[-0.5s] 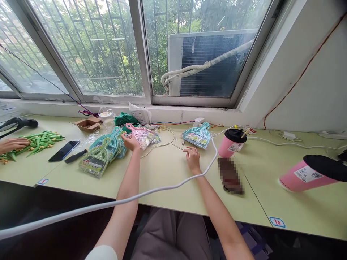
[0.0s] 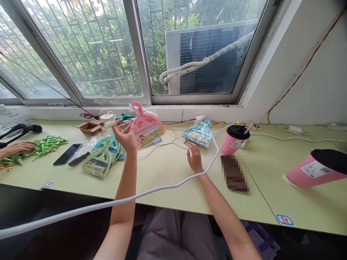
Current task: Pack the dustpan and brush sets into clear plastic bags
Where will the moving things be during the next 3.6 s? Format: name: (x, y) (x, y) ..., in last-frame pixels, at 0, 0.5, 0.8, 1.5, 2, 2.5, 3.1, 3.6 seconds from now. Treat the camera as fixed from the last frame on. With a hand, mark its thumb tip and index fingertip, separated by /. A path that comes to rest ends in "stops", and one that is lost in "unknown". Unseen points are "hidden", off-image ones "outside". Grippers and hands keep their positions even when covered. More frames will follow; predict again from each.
pink dustpan: (146, 128) (182, 151) (182, 151) (179, 152) (174, 151) (172, 151) (170, 145) (174, 143)
pink hand brush: (145, 124) (181, 148) (181, 148) (178, 149) (173, 148) (171, 147) (169, 142) (172, 140)
colorful printed label card: (149, 136) (184, 156) (182, 157) (179, 159) (174, 157) (173, 156) (172, 152) (177, 150)
clear plastic bag: (147, 129) (183, 151) (182, 152) (180, 153) (174, 152) (172, 152) (171, 149) (173, 147)
left hand: (135, 125)/(125, 120) (173, 146)/(165, 140) (172, 148)/(168, 143) (170, 148)/(167, 144) (165, 146)/(163, 144) (163, 146)/(161, 144) (159, 140)/(157, 140) (161, 141)/(157, 141)
right hand: (190, 151)/(185, 146) (179, 159)/(176, 155) (179, 160)/(178, 159) (178, 159)/(176, 162) (179, 160)/(174, 157) (184, 157)/(181, 159) (175, 163)/(175, 166) (181, 152)/(180, 153)

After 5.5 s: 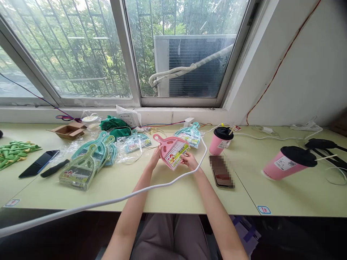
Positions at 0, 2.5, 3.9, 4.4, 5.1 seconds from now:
pink dustpan: (172, 151) (163, 162) (162, 166) (169, 168) (174, 167)
pink hand brush: (170, 148) (187, 158) (185, 160) (172, 163) (174, 162)
colorful printed label card: (178, 155) hidden hidden (194, 153) (194, 153)
left hand: (162, 145)/(166, 145) (161, 149)/(163, 151) (159, 154)/(158, 156) (175, 158)/(173, 154) (173, 156)/(171, 159)
right hand: (179, 154)/(181, 154) (186, 148)/(183, 152) (185, 152)/(184, 152) (179, 155)/(176, 153) (178, 155)/(178, 154)

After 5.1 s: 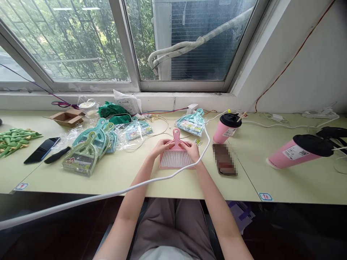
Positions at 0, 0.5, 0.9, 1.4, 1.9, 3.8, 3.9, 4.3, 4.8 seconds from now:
pink dustpan: (176, 155) (176, 155) (175, 155) (163, 143) (162, 136) (181, 140) stops
pink hand brush: (176, 150) (176, 150) (176, 150) (161, 141) (159, 134) (178, 137) stops
colorful printed label card: (198, 142) (198, 142) (198, 142) (189, 150) (190, 151) (186, 144) stops
left hand: (175, 144)/(173, 147) (175, 143)/(173, 147) (175, 144)/(174, 147) (158, 136)/(157, 136) (151, 133)/(151, 133) unknown
right hand: (180, 143)/(180, 142) (181, 143)/(181, 143) (181, 143)/(181, 143) (193, 147)/(194, 142) (188, 149)/(191, 141) (189, 137)/(187, 136) (189, 137)/(186, 135) (190, 138)/(188, 137) (187, 140)/(186, 136)

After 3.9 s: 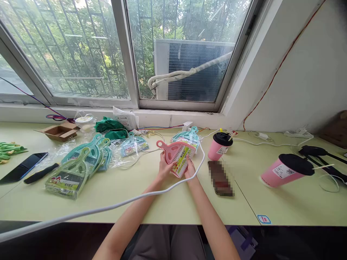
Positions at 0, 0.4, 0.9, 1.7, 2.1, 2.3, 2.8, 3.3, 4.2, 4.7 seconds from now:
pink dustpan: (178, 157) (177, 157) (177, 156) (179, 155) (183, 154) (187, 153) (180, 159) (182, 155) (181, 152) (165, 161)
pink hand brush: (174, 153) (174, 153) (173, 153) (175, 152) (180, 151) (184, 150) (176, 156) (180, 151) (178, 148) (161, 159)
colorful printed label card: (182, 161) (182, 162) (181, 161) (184, 160) (188, 160) (192, 158) (185, 162) (186, 160) (186, 157) (172, 165)
clear plastic bag: (128, 150) (128, 150) (128, 150) (126, 152) (166, 159) (164, 156) (155, 147) (166, 150) (161, 145) (149, 165)
left hand: (177, 161)/(168, 151) (177, 161)/(169, 151) (177, 161)/(167, 150) (137, 153)/(134, 146) (174, 168)/(178, 163) (165, 166)/(173, 161) (152, 160)/(159, 145) (168, 161)/(175, 154) (152, 152)/(167, 149) (154, 154)/(161, 143)
right hand: (186, 154)/(182, 153) (186, 155)/(184, 154) (183, 157)/(182, 153) (181, 158)/(182, 155) (185, 156)/(186, 154) (187, 156)/(189, 155) (181, 160)/(183, 158) (183, 157)/(184, 156) (184, 156)/(183, 152) (169, 163)/(169, 160)

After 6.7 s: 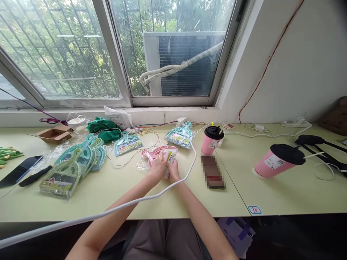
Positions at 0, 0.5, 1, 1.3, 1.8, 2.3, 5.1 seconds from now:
pink dustpan: (162, 159) (162, 159) (159, 160) (166, 151) (153, 164) (156, 158) (157, 159)
pink hand brush: (157, 155) (153, 155) (151, 158) (162, 148) (149, 162) (153, 155) (153, 158)
colorful printed label card: (169, 161) (169, 160) (166, 164) (171, 156) (159, 168) (160, 164) (164, 161)
left hand: (167, 159)/(169, 153) (168, 150)/(169, 153) (167, 153)/(167, 151) (123, 141)/(129, 138) unknown

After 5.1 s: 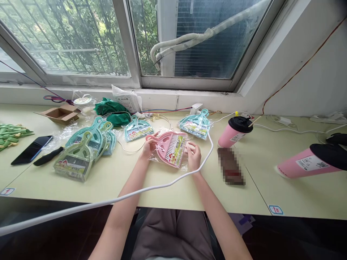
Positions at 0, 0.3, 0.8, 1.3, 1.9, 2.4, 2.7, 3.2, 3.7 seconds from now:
pink dustpan: (170, 148) (169, 138) (175, 151) (178, 160) (177, 159) (177, 159) (180, 158) (182, 159) (179, 163)
pink hand brush: (166, 147) (165, 139) (173, 154) (178, 163) (176, 161) (177, 162) (179, 161) (181, 162) (178, 166)
colorful printed label card: (178, 151) (176, 136) (180, 143) (179, 152) (178, 151) (178, 152) (180, 151) (182, 151) (179, 154)
clear plastic bag: (166, 150) (169, 141) (175, 150) (178, 159) (176, 157) (176, 158) (179, 157) (181, 159) (178, 160)
left hand: (157, 141)/(158, 132) (157, 140)/(155, 133) (152, 137)/(155, 128) (167, 147)/(168, 143) (167, 145)/(165, 144) (167, 143)/(166, 143) (168, 140)/(167, 146) (174, 147)/(172, 141) (176, 151)/(169, 138)

